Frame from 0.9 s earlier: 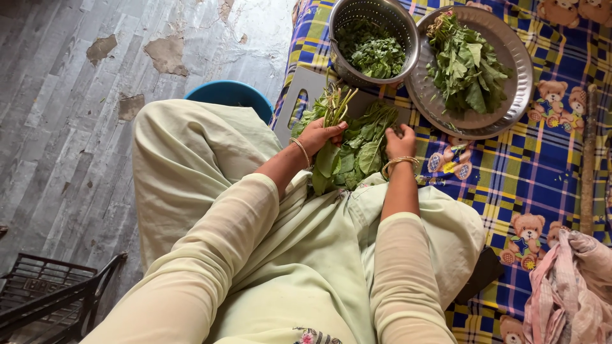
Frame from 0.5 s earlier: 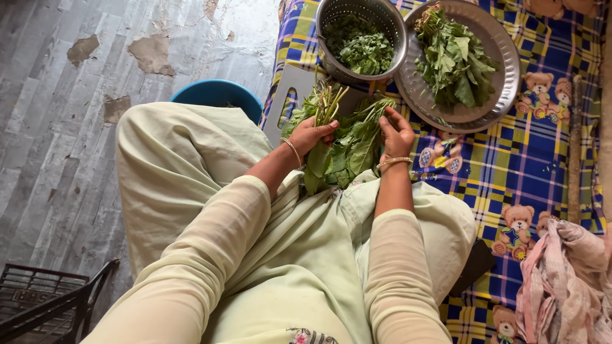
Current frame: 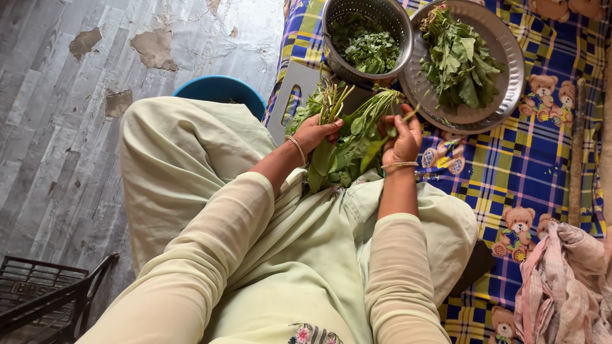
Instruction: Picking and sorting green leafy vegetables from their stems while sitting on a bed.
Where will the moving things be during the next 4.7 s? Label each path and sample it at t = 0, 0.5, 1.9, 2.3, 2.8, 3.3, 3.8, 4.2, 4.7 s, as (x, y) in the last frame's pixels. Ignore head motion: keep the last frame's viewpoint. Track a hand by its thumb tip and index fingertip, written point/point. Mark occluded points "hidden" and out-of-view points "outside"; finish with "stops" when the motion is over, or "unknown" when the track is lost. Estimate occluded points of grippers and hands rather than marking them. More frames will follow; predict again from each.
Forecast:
bunch of leafy greens with long stems: (325, 130) (325, 129) (323, 126) (330, 133) (329, 135) (298, 120) (296, 111) (298, 115) (300, 115)
pile of green leaves with thin stems: (363, 129) (363, 129) (363, 129) (363, 129) (363, 129) (363, 129) (353, 132) (347, 121) (347, 121)
single green leaf on a stalk: (381, 141) (375, 138) (325, 140) hidden hidden hidden hidden hidden hidden
bare green stem piece: hidden hidden hidden hidden hidden hidden hidden (359, 84) (389, 103)
left hand: (342, 122)/(337, 125) (337, 118)/(341, 123) (336, 110)/(338, 115) (346, 128)/(348, 130) (343, 130)/(347, 134) (310, 100)/(307, 103) (305, 94)/(302, 96) (309, 106)/(303, 104) (311, 104)/(303, 103)
right hand: (400, 117)/(404, 105) (393, 110)/(389, 110) (347, 143)/(348, 144) (359, 141)/(359, 142) (352, 127)/(351, 125) (361, 118)/(387, 109) (341, 118)/(340, 106) (351, 95)/(353, 95) (382, 113)/(387, 105)

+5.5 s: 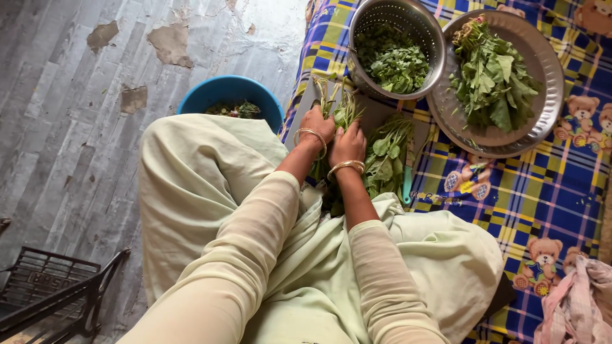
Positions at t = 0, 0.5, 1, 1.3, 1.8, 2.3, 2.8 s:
bunch of leafy greens with long stems: (325, 124) (335, 125) (339, 130) (332, 134) (338, 139) (333, 141) (393, 154)
pile of green leaves with thin stems: (386, 153) (386, 153) (386, 153) (386, 153) (399, 161) (409, 156) (440, 148)
left hand: (333, 115)/(322, 112) (357, 116)/(330, 120) (360, 122)/(341, 127) (349, 124)/(343, 124) (361, 131)/(346, 125) (351, 135)/(342, 130) (406, 154)/(400, 140)
right hand: (339, 127)/(360, 117) (344, 129)/(344, 123) (363, 135)/(370, 123) (392, 135)/(401, 126) (361, 166)/(420, 148) (382, 167)/(429, 152) (398, 152)/(457, 139)

